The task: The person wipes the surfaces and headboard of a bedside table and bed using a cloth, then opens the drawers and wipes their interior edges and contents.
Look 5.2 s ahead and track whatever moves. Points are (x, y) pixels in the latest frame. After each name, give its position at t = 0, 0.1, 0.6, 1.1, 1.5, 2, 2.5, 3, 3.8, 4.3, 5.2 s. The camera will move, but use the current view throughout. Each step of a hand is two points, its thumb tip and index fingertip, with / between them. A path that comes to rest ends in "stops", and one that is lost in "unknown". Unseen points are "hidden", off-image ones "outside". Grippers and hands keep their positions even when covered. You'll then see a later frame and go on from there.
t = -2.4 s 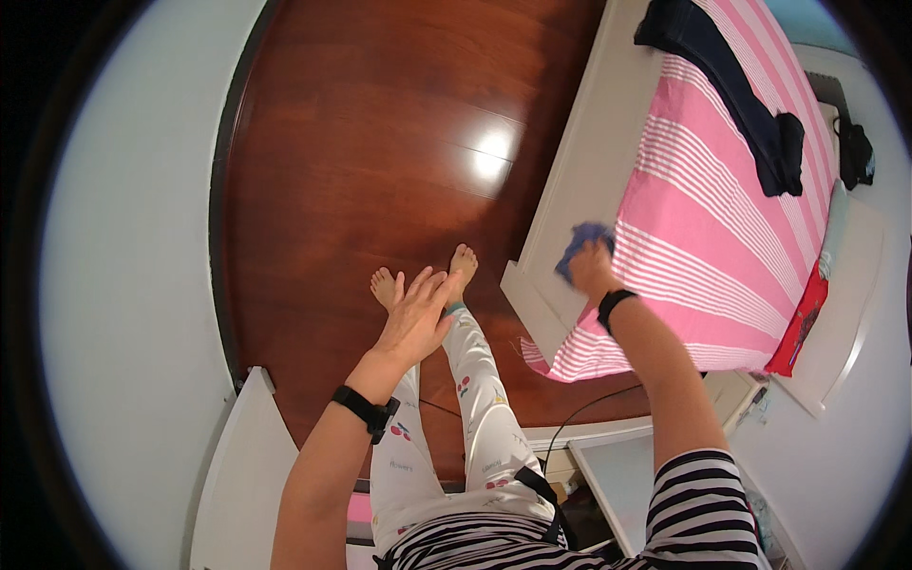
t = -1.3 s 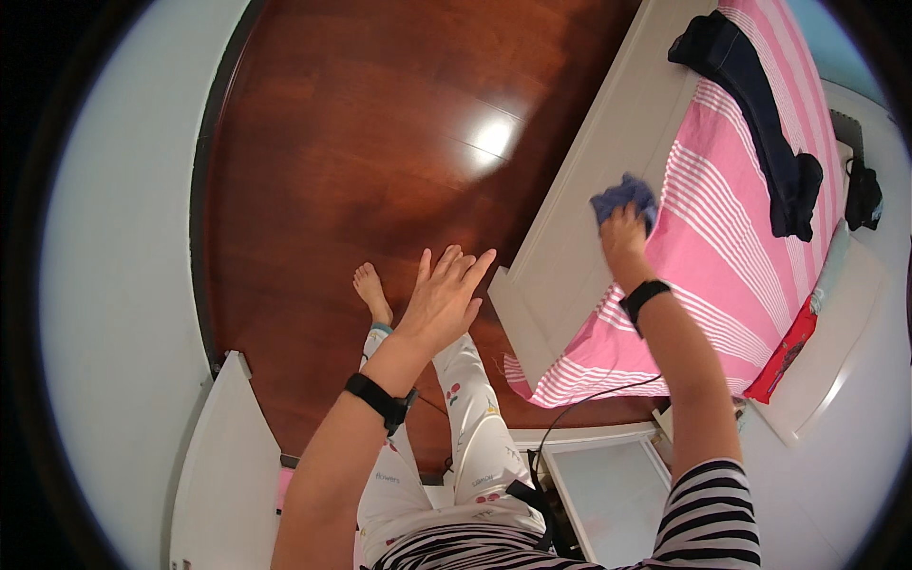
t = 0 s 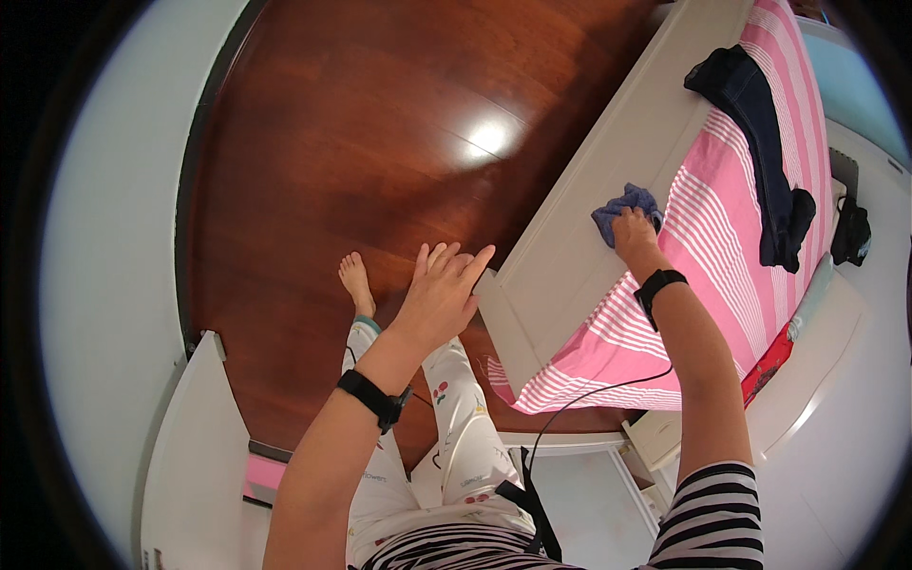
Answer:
blue cleaning cloth: (627, 212) (610, 235) (609, 196) (520, 283) (567, 193) (491, 302) (541, 314) (591, 287) (593, 296) (593, 297) (643, 164)
left hand: (470, 297)/(486, 250) (475, 294)/(491, 246) (481, 283)/(496, 240) (463, 285)/(478, 245) (455, 270)/(468, 233) (441, 285)/(455, 243) (467, 308)/(487, 268) (571, 274)/(582, 246) (598, 253)/(612, 231) (598, 257)/(613, 235) (534, 173)/(526, 168)
right hand: (621, 232)/(619, 228) (605, 255)/(604, 251) (599, 217)/(602, 213) (510, 301)/(512, 292) (555, 217)/(557, 203) (484, 318)/(486, 312) (535, 333)/(534, 327) (589, 312)/(586, 309) (585, 320)/(582, 320) (585, 319)/(582, 319) (636, 181)/(637, 180)

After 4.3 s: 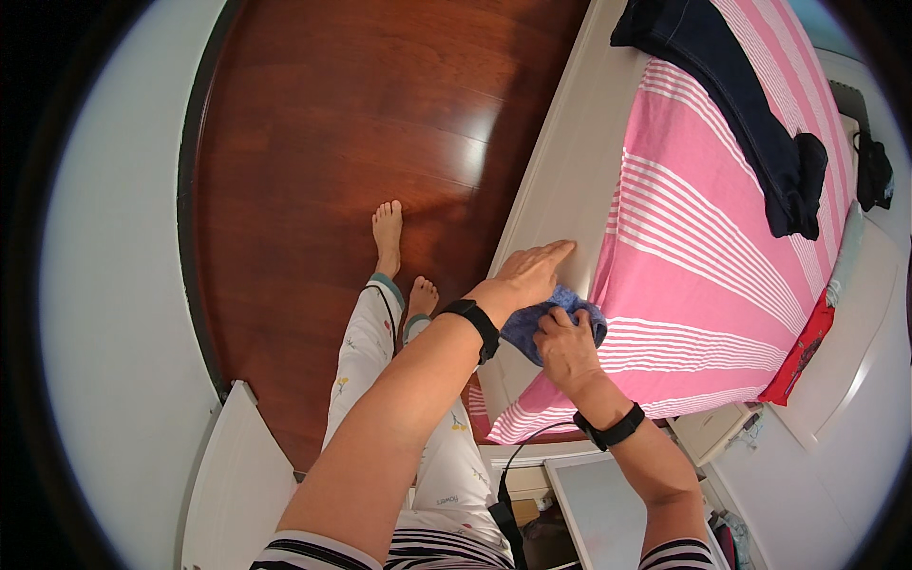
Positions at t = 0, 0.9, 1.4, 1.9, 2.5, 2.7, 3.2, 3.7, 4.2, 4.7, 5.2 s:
blue cleaning cloth: (551, 319) (594, 152) (567, 232) (596, 79) (602, 71) (564, 160) (597, 38) (555, 147) (581, 58) (593, 149) (577, 20)
left hand: (550, 275)/(568, 244) (435, 209)/(431, 204) (411, 97)/(389, 118) (468, 10)/(452, 26) outside outside/(492, 6) outside outside outside outside outside
right hand: (543, 346)/(543, 345) (587, 174)/(592, 172) (561, 251)/(566, 253) (607, 106)/(604, 106) (596, 92)/(595, 87) (563, 180)/(560, 178) (593, 55)/(592, 47) (548, 156)/(547, 155) (578, 73)/(577, 71) (574, 159)/(577, 163) (576, 28)/(572, 34)

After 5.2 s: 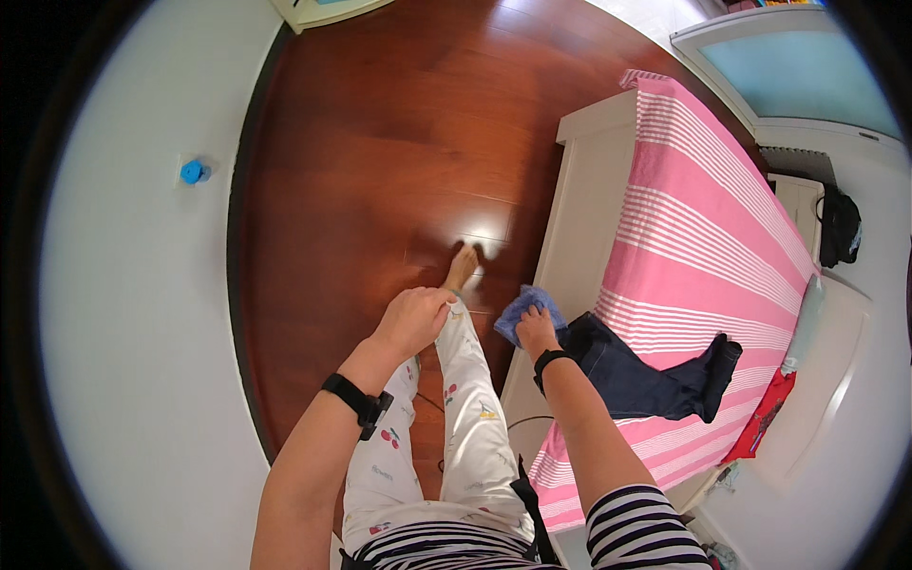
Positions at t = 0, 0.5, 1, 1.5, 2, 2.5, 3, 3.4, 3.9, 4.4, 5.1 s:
blue cleaning cloth: (526, 312) (602, 173) (585, 273) (600, 120) (572, 209) (581, 129) (534, 248) (558, 242) (581, 271) (571, 301) (633, 57)
left hand: (445, 309)/(451, 301) (493, 232)/(493, 232) (537, 179)/(535, 180) (510, 164)/(508, 168) (510, 166)/(509, 167) (505, 164)/(507, 162) (480, 178)/(481, 176) (500, 172)/(500, 171) (515, 175)/(515, 175) (485, 133)/(485, 132) outside
right hand: (523, 333)/(522, 327) (594, 201)/(595, 193) (580, 290)/(582, 286) (593, 148)/(595, 140) (569, 229)/(570, 228) (578, 151)/(578, 142) (529, 266)/(531, 263) (552, 258)/(553, 259) (570, 288)/(571, 290) (572, 285)/(572, 285) (639, 73)/(634, 59)

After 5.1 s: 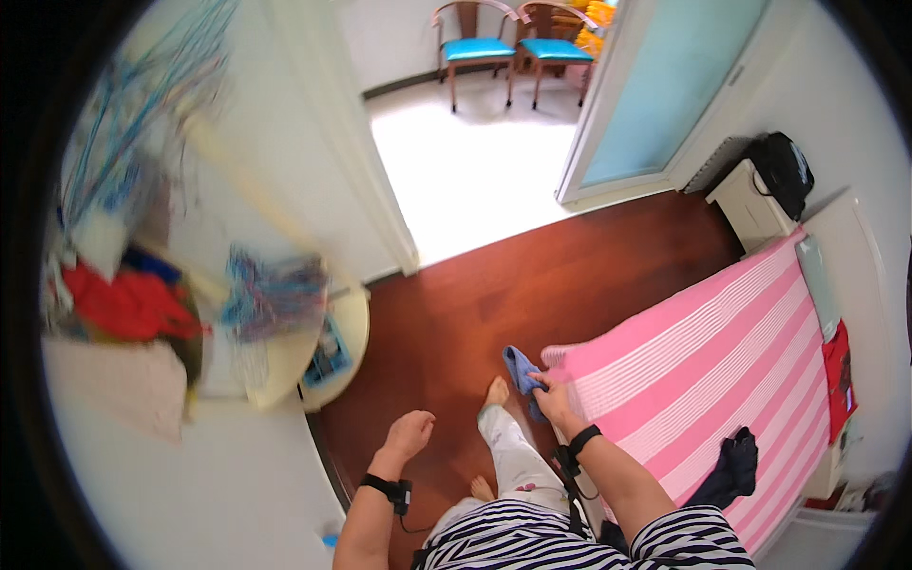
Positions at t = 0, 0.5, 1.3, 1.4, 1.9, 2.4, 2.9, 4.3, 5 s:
blue cleaning cloth: (523, 376) (589, 224) (718, 220) (732, 216) (783, 228) (824, 225) (855, 214) (876, 263) (887, 305)
left hand: (426, 422)/(427, 418) (519, 198)/(521, 195) (696, 170)/(699, 171) (710, 172)/(712, 174) (773, 182)/(775, 185) (809, 188)/(809, 190) (837, 190)/(837, 190) (858, 227)/(864, 227) (863, 245)/(872, 243)
right hand: (532, 388)/(525, 375) (594, 233)/(597, 224) (720, 223)/(725, 220) (733, 220)/(736, 217) (785, 228)/(788, 229) (824, 227)/(826, 227) (855, 219)/(858, 216) (873, 266)/(875, 258) (882, 306)/(887, 303)

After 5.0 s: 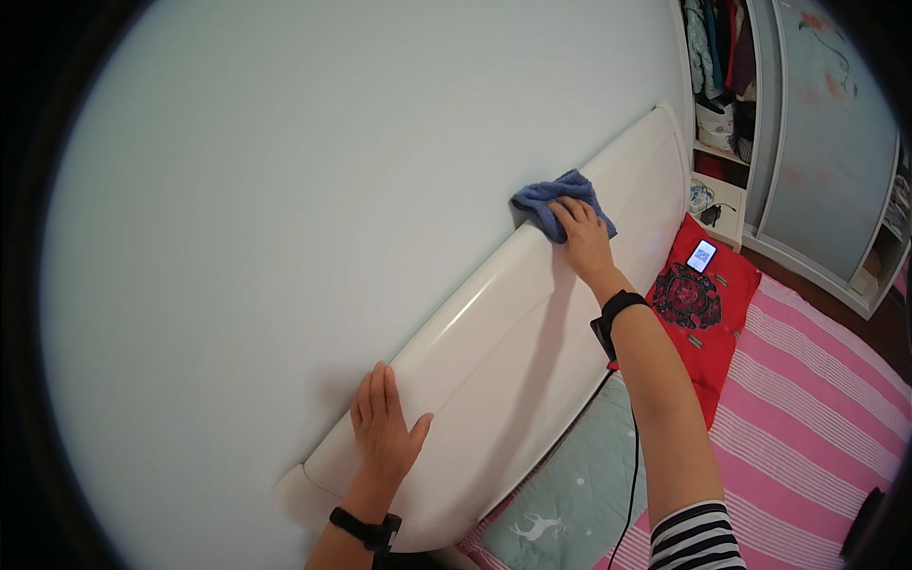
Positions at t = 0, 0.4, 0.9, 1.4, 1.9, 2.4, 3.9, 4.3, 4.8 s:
blue cleaning cloth: (560, 204) (602, 176) (597, 215) (494, 342) (626, 227) (548, 330) (535, 400) (607, 311) (628, 338)
right hand: (570, 231)/(552, 205) (596, 204)/(594, 172) (591, 252)/(587, 216) (506, 370)/(479, 349) (608, 250)/(620, 223) (536, 363)/(536, 327) (516, 419)/(533, 393) (585, 329)/(601, 313) (621, 323)/(609, 323)

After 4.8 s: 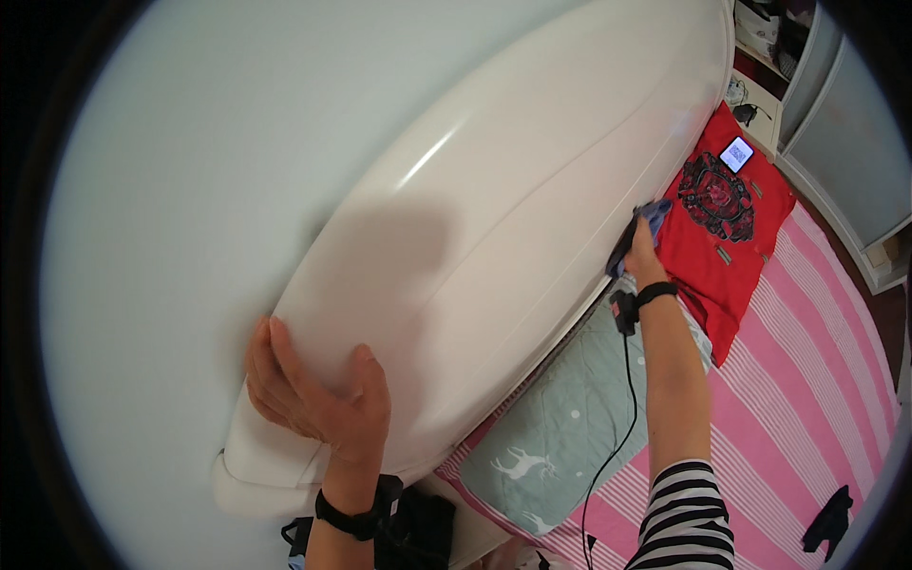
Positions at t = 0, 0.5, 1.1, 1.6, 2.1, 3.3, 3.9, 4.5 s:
blue cleaning cloth: (640, 232) (522, 343) (489, 212) (554, 318) (462, 425) (470, 430) (550, 282) (492, 373)
left hand: (347, 346)/(269, 318) (374, 331)/(294, 302) (296, 478)/(248, 463) (252, 461)/(224, 445) (256, 457)/(227, 442) (267, 458)/(233, 441) stops
right hand: (634, 213)/(618, 209) (550, 314)/(534, 308) (445, 254)/(492, 199) (534, 304)/(549, 291) (460, 401)/(440, 396) (467, 409)/(450, 407) (565, 268)/(577, 253) (488, 348)/(474, 339)

